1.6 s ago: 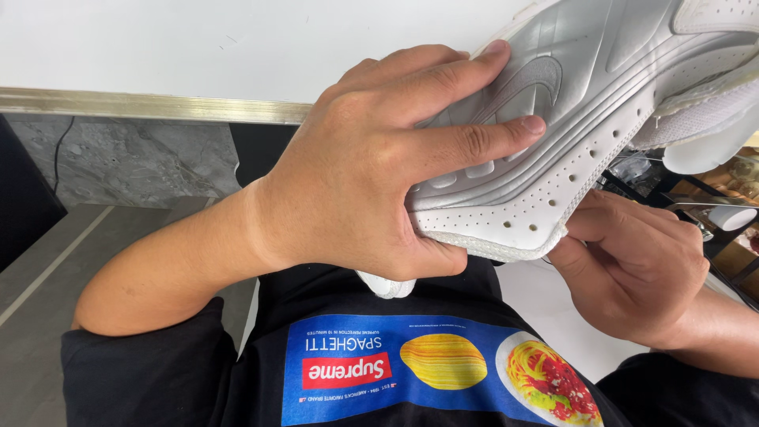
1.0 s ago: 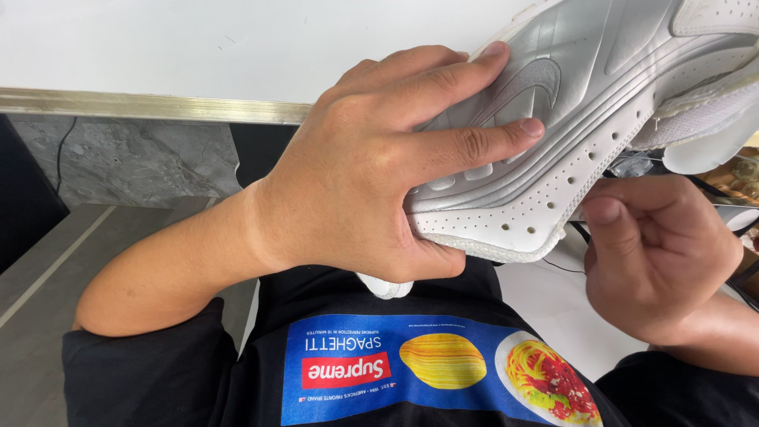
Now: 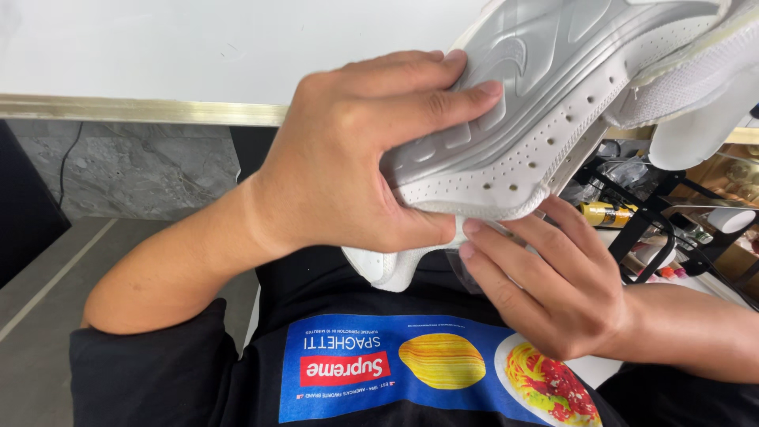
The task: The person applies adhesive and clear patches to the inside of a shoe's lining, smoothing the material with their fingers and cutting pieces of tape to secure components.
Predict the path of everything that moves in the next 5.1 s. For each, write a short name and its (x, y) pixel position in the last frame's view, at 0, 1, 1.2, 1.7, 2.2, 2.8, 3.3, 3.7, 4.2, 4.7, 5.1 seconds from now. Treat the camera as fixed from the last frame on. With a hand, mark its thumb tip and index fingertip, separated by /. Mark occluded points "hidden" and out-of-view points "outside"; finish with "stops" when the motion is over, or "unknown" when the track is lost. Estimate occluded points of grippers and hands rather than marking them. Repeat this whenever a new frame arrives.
white and silver sneaker: (546, 113) (551, 146) (564, 138) (547, 130) (515, 90) (482, 106) (480, 103) (482, 104) (476, 105) (475, 101) (480, 108)
piece of clear tape: (472, 263) (609, 257) (605, 258) (469, 280) (476, 242) (485, 192) (537, 187) (521, 209) (464, 234) (458, 221) (542, 158)
left hand: (452, 213)/(494, 83) (479, 218)/(481, 204) (484, 197)/(479, 202) (460, 190)/(466, 192) (388, 228)/(418, 205) (394, 244)/(429, 238) (420, 245)/(459, 223) (414, 249)/(451, 236) (408, 242)/(447, 230) (416, 233)/(419, 247) (409, 235)/(412, 252)
right hand: (483, 263)/(475, 243) (609, 239)/(601, 218) (582, 235)/(589, 216) (483, 256)/(477, 252) (487, 214)/(476, 197) (499, 176)/(476, 174) (535, 172)/(519, 162) (515, 195)/(519, 171) (463, 240)/(465, 213) (470, 237)/(466, 223) (543, 148)/(528, 158)

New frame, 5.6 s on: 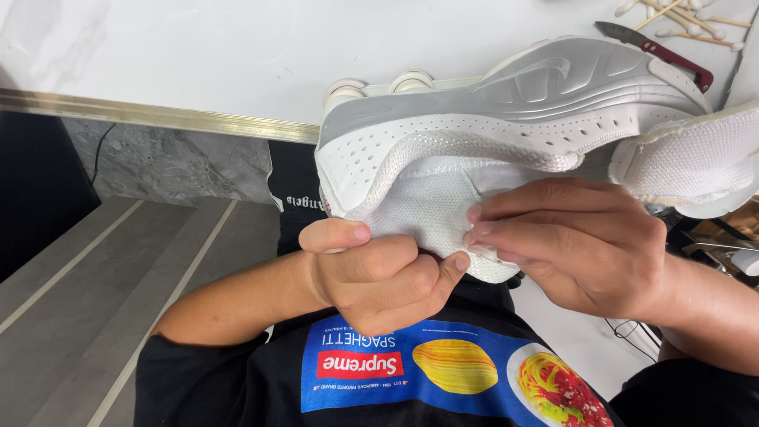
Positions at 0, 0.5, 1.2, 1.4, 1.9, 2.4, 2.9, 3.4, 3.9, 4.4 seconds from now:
piece of clear tape: (486, 247) (549, 210) (566, 227) (561, 230) (507, 264) (522, 224) (515, 252) (527, 224) (522, 237) (516, 262)
left hand: (432, 255)/(456, 263) (434, 247)/(437, 270) (438, 265)/(472, 256) (434, 263)/(471, 259) (441, 259)/(468, 254) (434, 259)/(458, 268) (440, 260)/(456, 269) (448, 253)/(458, 269) (445, 257)/(453, 265) (455, 255)/(458, 267)
right hand: (489, 246)/(490, 227) (587, 192)/(556, 185) (587, 205)/(582, 193) (580, 200)/(580, 191) (503, 254)/(490, 233) (550, 209)/(545, 207) (529, 254)/(521, 237) (574, 210)/(567, 196) (545, 226)/(540, 204) (516, 251)/(512, 219)

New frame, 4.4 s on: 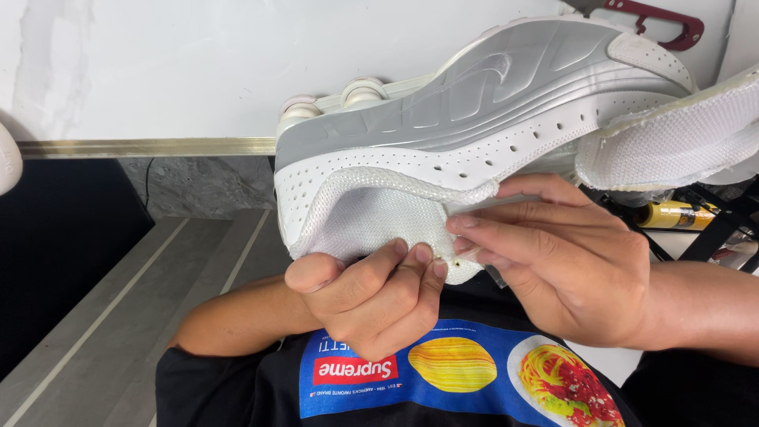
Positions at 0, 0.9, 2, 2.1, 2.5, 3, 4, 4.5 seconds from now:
white and silver sneaker: (480, 136) (481, 141) (493, 141) (490, 140) (483, 146) (480, 146) (473, 146) (464, 146)
piece of clear tape: (480, 261) (504, 219) (486, 236) (481, 238) (483, 281) (499, 228) (482, 268) (490, 258)
left hand: (427, 256)/(429, 268) (434, 289)/(452, 239) (438, 270)/(431, 264) (437, 257)/(426, 266) (425, 275)/(418, 277) (423, 247)/(406, 279) (412, 268)/(432, 268) (409, 263)/(426, 266)
right hand: (482, 249)/(472, 217) (542, 185)/(528, 170) (498, 228)/(499, 203) (493, 236)/(492, 207) (477, 257)/(458, 232) (527, 203)/(529, 200) (477, 240)/(478, 220) (494, 239)/(488, 223)

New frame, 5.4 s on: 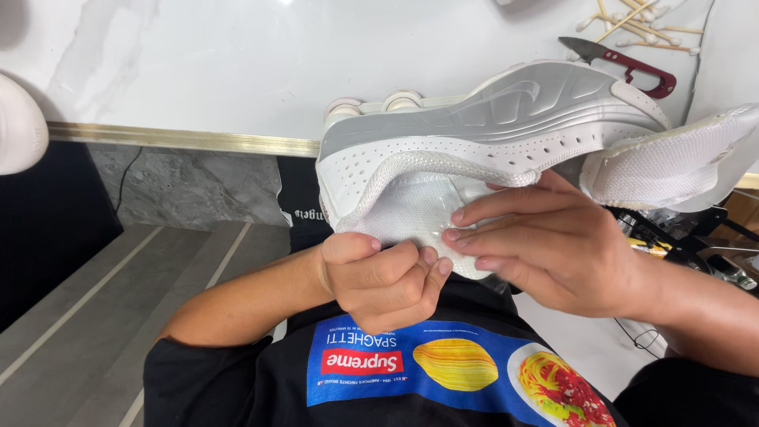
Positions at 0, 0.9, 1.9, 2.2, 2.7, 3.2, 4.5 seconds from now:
white and silver sneaker: (492, 148) (491, 155) (518, 162) (510, 152) (498, 159) (534, 147) (619, 182)
piece of clear tape: (486, 267) (559, 188) (514, 213) (503, 185) (522, 165) (494, 175) (609, 160)
left hand: (426, 259)/(436, 266) (422, 260)/(442, 262) (435, 136)/(479, 95) (439, 136)/(484, 97) (432, 129)/(469, 99) (463, 153)/(492, 100) (607, 194)/(632, 139)
right hand: (480, 264)/(466, 240) (577, 165)/(562, 167) (521, 198)/(521, 169) (512, 201)/(497, 163) (547, 171)/(524, 140) (510, 200)/(486, 164) (672, 145)/(642, 138)

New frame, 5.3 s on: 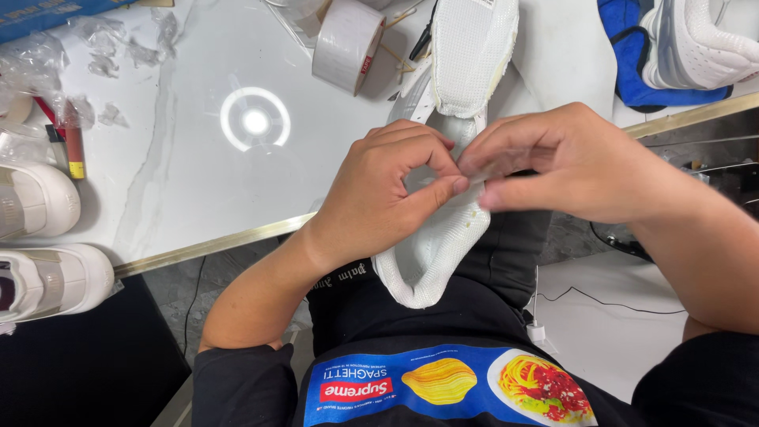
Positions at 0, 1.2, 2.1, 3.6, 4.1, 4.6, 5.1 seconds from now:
white and silver sneaker: (451, 154) (465, 144) (455, 166) (455, 164) (450, 166) (461, 170) (457, 186)
left hand: (464, 189)/(451, 182) (448, 234)/(438, 145) (416, 208)/(418, 136) (419, 209)/(418, 141) (415, 218)/(421, 144) (434, 216)/(428, 150) (407, 208)/(428, 138)
right hand: (493, 192)/(469, 167) (471, 217)/(463, 171) (482, 271)/(467, 227) (440, 241)/(439, 204) (463, 223)/(462, 175) (434, 248)/(427, 197) (523, 177)/(525, 148)

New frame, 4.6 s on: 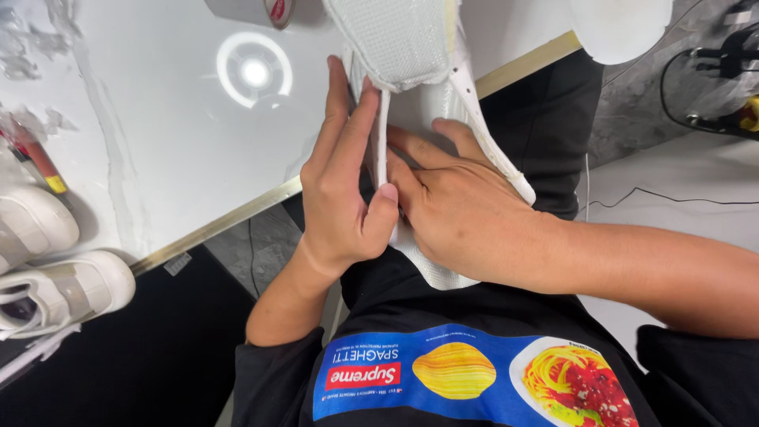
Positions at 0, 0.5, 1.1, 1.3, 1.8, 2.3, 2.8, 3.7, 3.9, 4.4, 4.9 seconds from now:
white and silver sneaker: (415, 107) (416, 128) (415, 127) (410, 120) (403, 134) (398, 174) (400, 117) (308, 169) (307, 174) (301, 170) (298, 169)
piece of clear tape: hidden hidden (413, 164) (419, 157) (422, 192) (434, 205) (417, 237) hidden hidden hidden hidden
left hand: (388, 177)/(366, 90) (358, 173)/(361, 73) (386, 210)/(375, 113) (419, 253)/(365, 140) (394, 194)/(386, 194) (408, 237)/(403, 202) (376, 137)/outside (322, 207)/(202, 119) (322, 212)/(207, 119) (327, 207)/(200, 120) (297, 232)/(224, 128)
right hand: (405, 211)/(385, 150) (478, 110)/(465, 66) (441, 155)/(397, 137) (447, 146)/(413, 130) (479, 170)/(435, 139) (473, 185)/(466, 179) (433, 232)/(418, 213) (361, 233)/(348, 224) (366, 246)/(341, 235) (362, 203)/(354, 187) (349, 251)/(323, 231)

